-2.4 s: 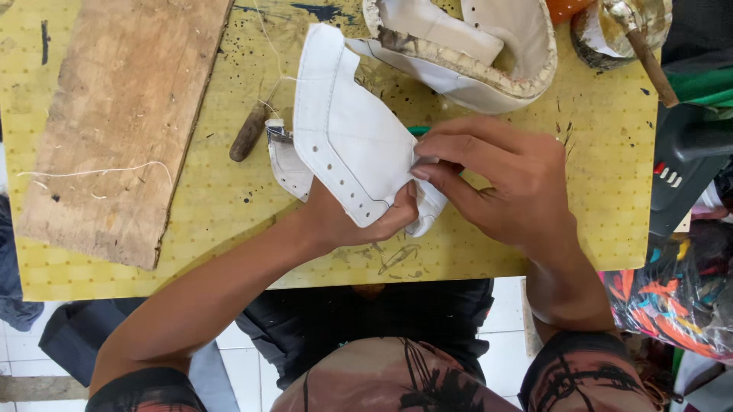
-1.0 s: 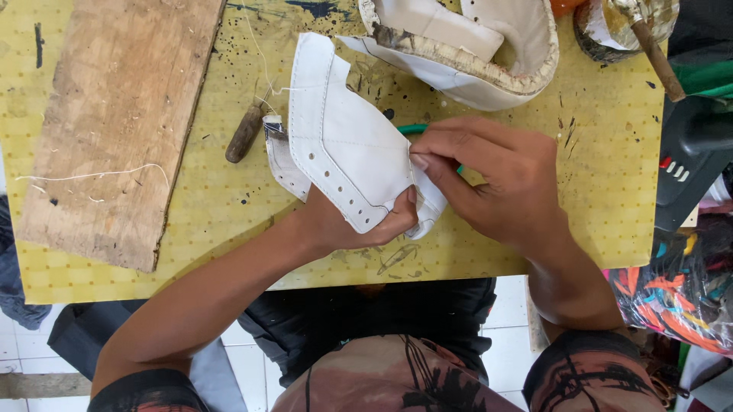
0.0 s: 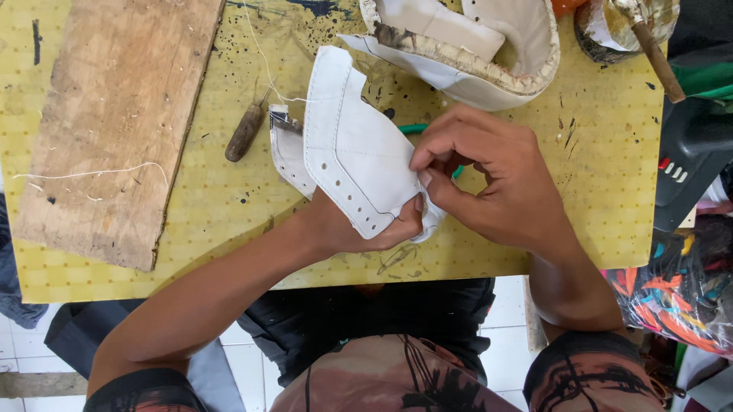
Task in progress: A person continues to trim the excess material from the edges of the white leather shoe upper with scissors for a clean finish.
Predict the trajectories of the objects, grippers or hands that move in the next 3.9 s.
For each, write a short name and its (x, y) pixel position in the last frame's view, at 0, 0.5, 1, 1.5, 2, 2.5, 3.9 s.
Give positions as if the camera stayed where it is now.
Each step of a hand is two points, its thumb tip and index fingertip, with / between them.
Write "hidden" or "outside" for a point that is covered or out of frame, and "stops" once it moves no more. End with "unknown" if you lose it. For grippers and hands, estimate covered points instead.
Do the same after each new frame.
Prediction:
left hand: (419, 204)/(415, 201) (419, 204)/(413, 206) (421, 204)/(418, 201) (416, 203)/(411, 206) (419, 206)/(419, 197) (420, 202)/(413, 199) (421, 192)/(406, 186)

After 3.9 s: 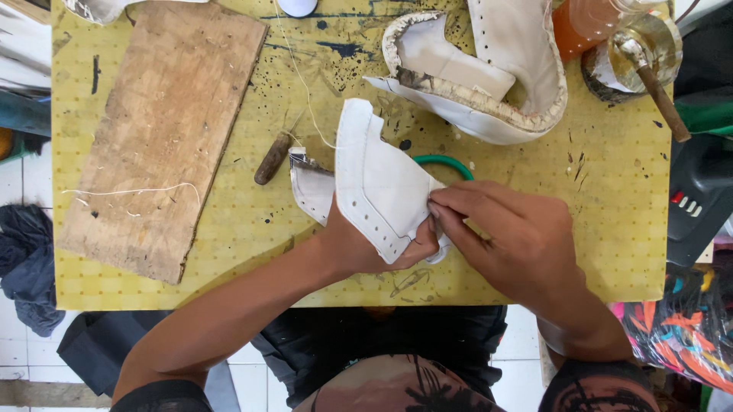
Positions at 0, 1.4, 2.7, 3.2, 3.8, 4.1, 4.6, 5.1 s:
white leather shoe upper: (384, 189) (394, 190) (374, 161) (374, 166) (394, 193) (402, 196) (396, 191) (388, 121)
left hand: (435, 218)/(420, 212) (438, 219)/(416, 214) (426, 203)/(421, 181) (429, 208)/(413, 197) (429, 213)/(397, 231) (435, 218)/(397, 235) (435, 218)/(408, 224) (403, 161)/(410, 150)
right hand: (439, 208)/(436, 204) (451, 214)/(456, 232) (441, 178)/(437, 175) (438, 190)/(436, 188) (443, 205)/(441, 209) (442, 209)/(444, 216) (448, 210)/(448, 221) (434, 181)/(433, 166)

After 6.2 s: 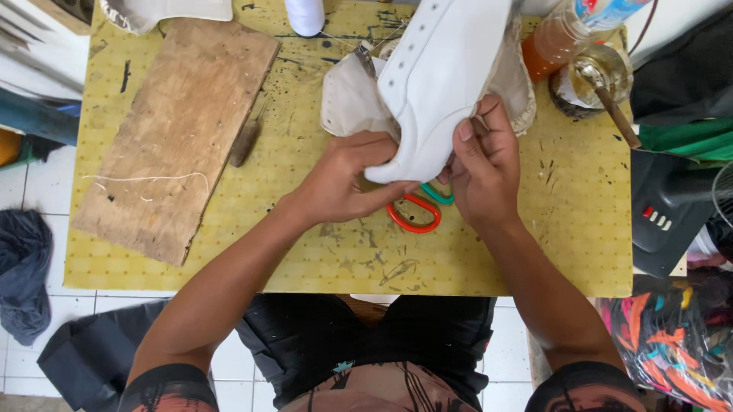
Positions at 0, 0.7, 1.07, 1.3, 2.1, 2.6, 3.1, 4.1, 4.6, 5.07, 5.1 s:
white leather shoe upper: (435, 97) (436, 106) (452, 120) (450, 127) (429, 184) (420, 214) (418, 210) (413, 244) (406, 257) stops
red and green handled scissors: (410, 200) (410, 200) (410, 200) (410, 200) (410, 200) (453, 256) (508, 349) (467, 359) stops
left hand: (417, 189)/(403, 178) (330, 99)/(338, 130) (355, 140)/(368, 102) (426, 194)/(391, 164) (425, 246)/(409, 202) (405, 261)/(412, 229) (404, 259)/(380, 206) (393, 290)/(392, 250) (387, 308)/(380, 252) (382, 312)/(375, 248) (381, 313)/(374, 248)
right hand: (463, 125)/(459, 117) (463, 127)/(462, 90) (493, 115)/(483, 74) (485, 112)/(469, 91) (404, 214)/(405, 187) (435, 264)/(457, 246) (542, 404)/(463, 331) (521, 411)/(432, 358) outside/(431, 357) outside/(435, 355) outside/(436, 356)

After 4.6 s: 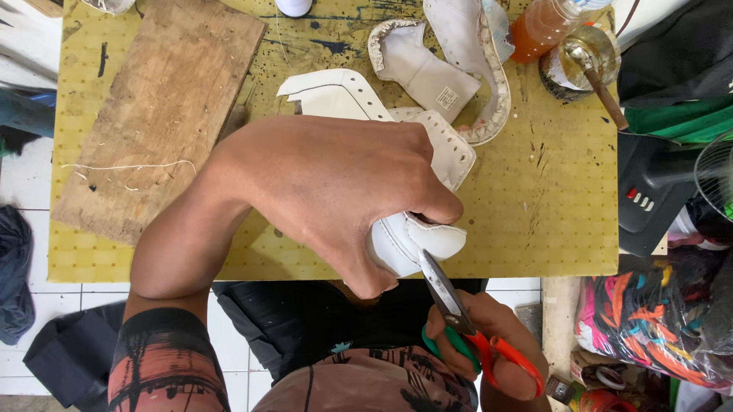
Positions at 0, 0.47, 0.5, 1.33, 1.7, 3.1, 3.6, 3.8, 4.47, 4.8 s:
white leather shoe upper: (405, 236) (403, 239) (403, 239) (407, 238) (408, 245) (412, 244) (412, 251) stops
right hand: (525, 386)/(429, 336) (510, 382)/(434, 333) (510, 382)/(434, 334) (536, 369)/(441, 345) (522, 376)/(439, 344) (524, 370)/(443, 345) (511, 369)/(440, 342) (510, 369)/(443, 340) (513, 370)/(446, 344) (510, 366)/(438, 339)

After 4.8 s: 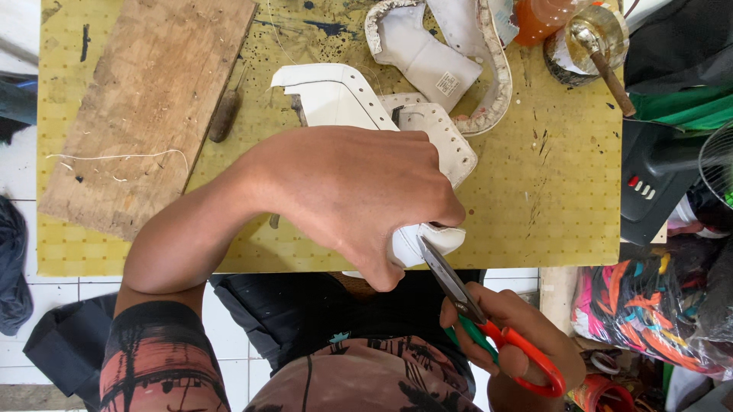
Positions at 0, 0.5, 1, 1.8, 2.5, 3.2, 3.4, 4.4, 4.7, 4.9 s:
white leather shoe upper: (417, 239) (416, 239) (416, 239) (347, 105) stops
red and green handled scissors: (481, 322) (482, 322) (479, 321) (480, 321) (477, 314) (478, 318) (475, 317) (473, 315) stops
left hand: (380, 277)/(389, 230) (380, 279)/(386, 230) (380, 274)/(384, 227) (396, 272)/(397, 229) (399, 269)/(401, 229) (406, 262)/(415, 221) (409, 264)/(416, 220) (417, 251)/(422, 210) (419, 256)/(421, 210) (419, 259)/(423, 211)

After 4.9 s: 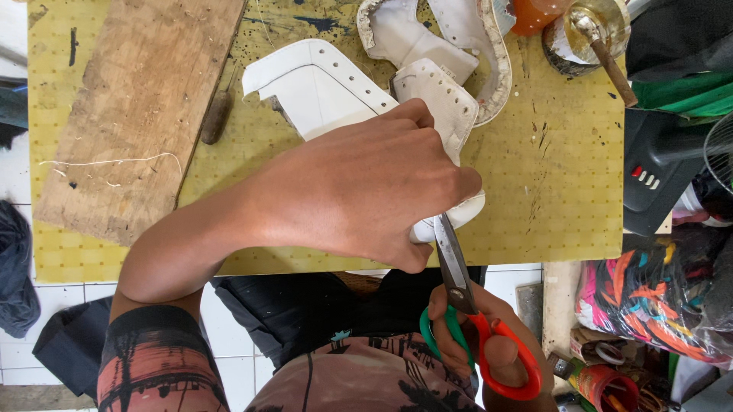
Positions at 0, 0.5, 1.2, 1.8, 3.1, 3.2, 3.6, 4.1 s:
white leather shoe upper: (334, 101) (331, 101) (331, 98) (331, 97) (358, 88) (359, 89) (359, 93) (352, 100)
red and green handled scissors: (467, 311) (467, 309) (468, 310) (470, 306) (488, 315) (474, 318) (470, 313) (465, 311)
left hand: (415, 260)/(418, 211) (415, 261)/(419, 210) (420, 251)/(428, 202) (427, 250)/(430, 204) (490, 205)/(389, 190) (488, 204)/(391, 187) (481, 212)/(385, 192) (473, 221)/(380, 199)
right hand: (506, 349)/(431, 317) (486, 343)/(427, 317) (507, 348)/(431, 320) (508, 342)/(433, 322) (527, 356)/(451, 316) (517, 358)/(435, 323) (506, 352)/(431, 323) (501, 348)/(429, 326)

